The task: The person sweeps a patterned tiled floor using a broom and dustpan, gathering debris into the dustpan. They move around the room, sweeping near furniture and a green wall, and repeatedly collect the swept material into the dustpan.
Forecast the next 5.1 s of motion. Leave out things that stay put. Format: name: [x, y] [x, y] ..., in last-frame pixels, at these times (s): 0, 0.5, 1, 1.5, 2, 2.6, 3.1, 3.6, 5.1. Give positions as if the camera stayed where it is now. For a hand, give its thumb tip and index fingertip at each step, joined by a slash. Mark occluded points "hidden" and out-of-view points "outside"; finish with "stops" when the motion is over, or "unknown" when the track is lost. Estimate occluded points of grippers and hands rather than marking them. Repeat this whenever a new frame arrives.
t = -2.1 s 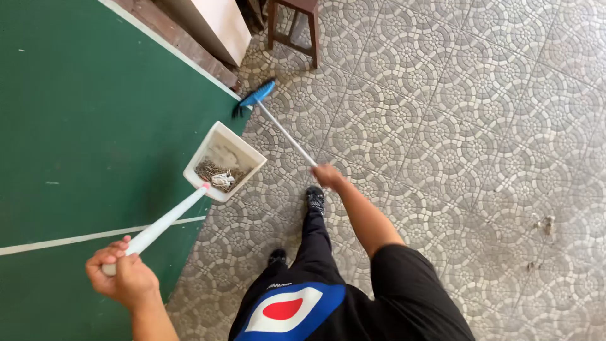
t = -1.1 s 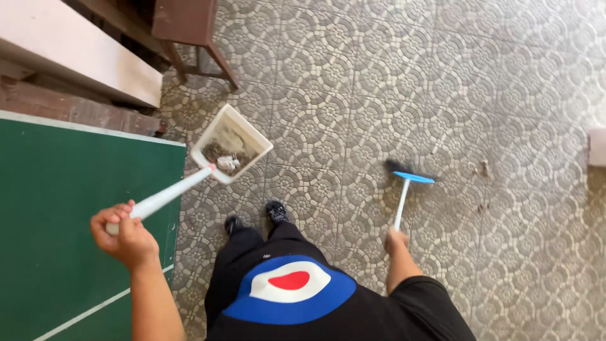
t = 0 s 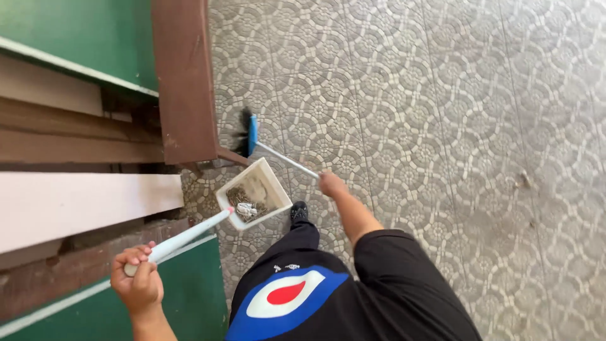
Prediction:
blue broom with white handle: [270, 151] [438, 215] [336, 146] [413, 117] [528, 179] [360, 295] [348, 261] [471, 274] [457, 260]
white long-handled dustpan: [235, 207] [250, 155] [286, 122] [345, 91] [392, 71] [335, 115] [326, 125] [383, 137] [437, 141]
left hand: [151, 265]/[136, 265] [166, 195]/[154, 190] [205, 127]/[197, 127] [301, 50]/[299, 44] [360, 24]/[362, 11] [311, 61]/[309, 53] [293, 69]/[290, 57] [375, 79]/[385, 67] [469, 111]/[480, 106]
right hand: [319, 179]/[317, 179] [421, 254]/[418, 259] [365, 206]/[362, 203] [435, 173]/[432, 175] [439, 220]/[429, 223] [311, 272]/[308, 277] [345, 228]/[346, 234] [365, 295]/[366, 294] [382, 264]/[380, 272]

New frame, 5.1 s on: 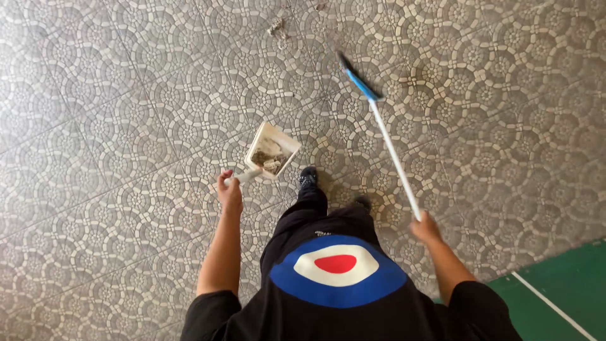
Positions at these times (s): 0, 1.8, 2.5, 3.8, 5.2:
blue broom with white handle: [383, 130] [507, 241] [566, 214] outside outside
white long-handled dustpan: [265, 161] [289, 154] [289, 154] hidden hidden
left hand: [237, 181]/[230, 172] [347, 162]/[337, 151] [460, 172]/[457, 159] outside outside
right hand: [405, 219]/[413, 210] [465, 317]/[467, 309] [497, 290]/[497, 283] outside outside

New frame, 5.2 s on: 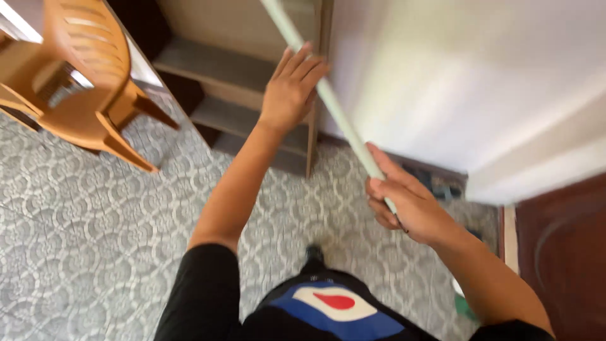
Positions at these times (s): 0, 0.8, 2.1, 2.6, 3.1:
blue broom with white handle: [331, 102] [340, 64] [182, 38] [291, 44] [271, 47]
left hand: [307, 80]/[326, 65] [329, 54]/[339, 45] [175, 4]/outside [270, 14]/[263, 5] [252, 30]/[249, 24]
right hand: [371, 181]/[362, 139] [406, 131]/[390, 106] [292, 197]/[290, 170] [401, 174]/[398, 174] [402, 153]/[396, 143]

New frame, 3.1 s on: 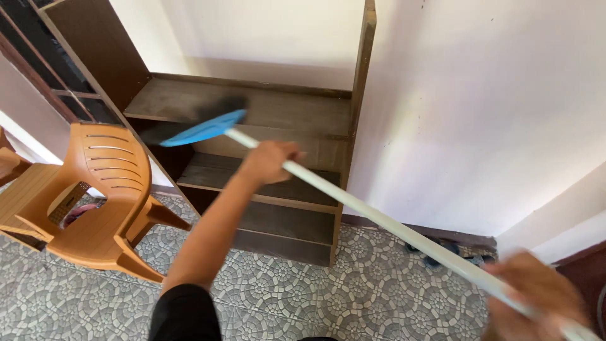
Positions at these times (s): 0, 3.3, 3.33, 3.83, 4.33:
blue broom with white handle: [322, 184] [290, 242] [280, 235] [261, 219] [324, 319]
left hand: [295, 165]/[292, 161] [295, 224]/[286, 224] [279, 218]/[276, 217] [278, 205]/[281, 203] [305, 300]/[312, 302]
right hand: [495, 288]/[479, 273] outside outside outside unknown

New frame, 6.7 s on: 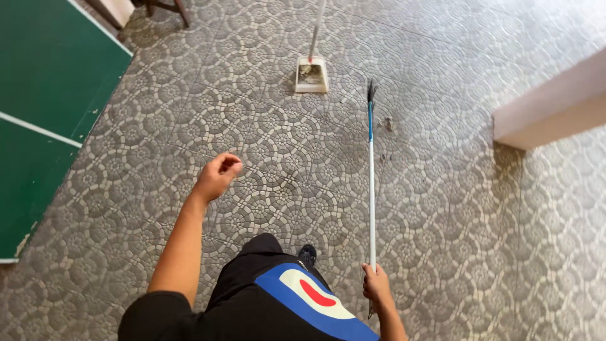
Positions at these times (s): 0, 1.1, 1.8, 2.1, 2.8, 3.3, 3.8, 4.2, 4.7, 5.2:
blue broom with white handle: [371, 175] outside outside outside outside outside outside outside outside outside
left hand: [238, 166]/[238, 166] [227, 3]/outside outside outside outside outside outside outside outside outside
right hand: [364, 264]/[369, 272] [317, 58]/[319, 61] outside outside outside outside outside outside outside outside

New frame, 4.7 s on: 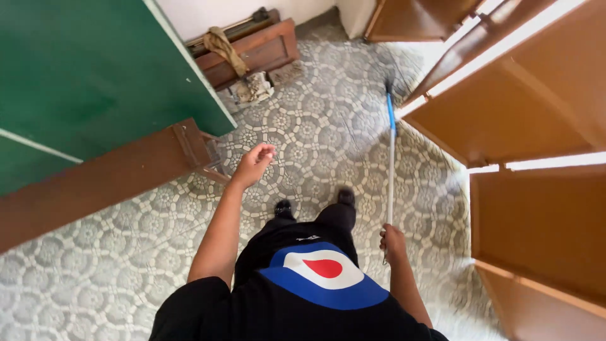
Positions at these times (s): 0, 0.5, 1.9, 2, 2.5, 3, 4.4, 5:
blue broom with white handle: [392, 156] [383, 94] [88, 301] [74, 252] [72, 315] [121, 265] outside outside
left hand: [268, 155]/[271, 148] [221, 204]/[218, 198] outside/[158, 340] outside/[146, 339] outside outside outside outside
right hand: [384, 222]/[382, 225] [411, 119]/[416, 118] [206, 258]/[191, 250] [197, 235]/[183, 225] [174, 243]/[166, 242] [164, 260]/[166, 260] outside outside

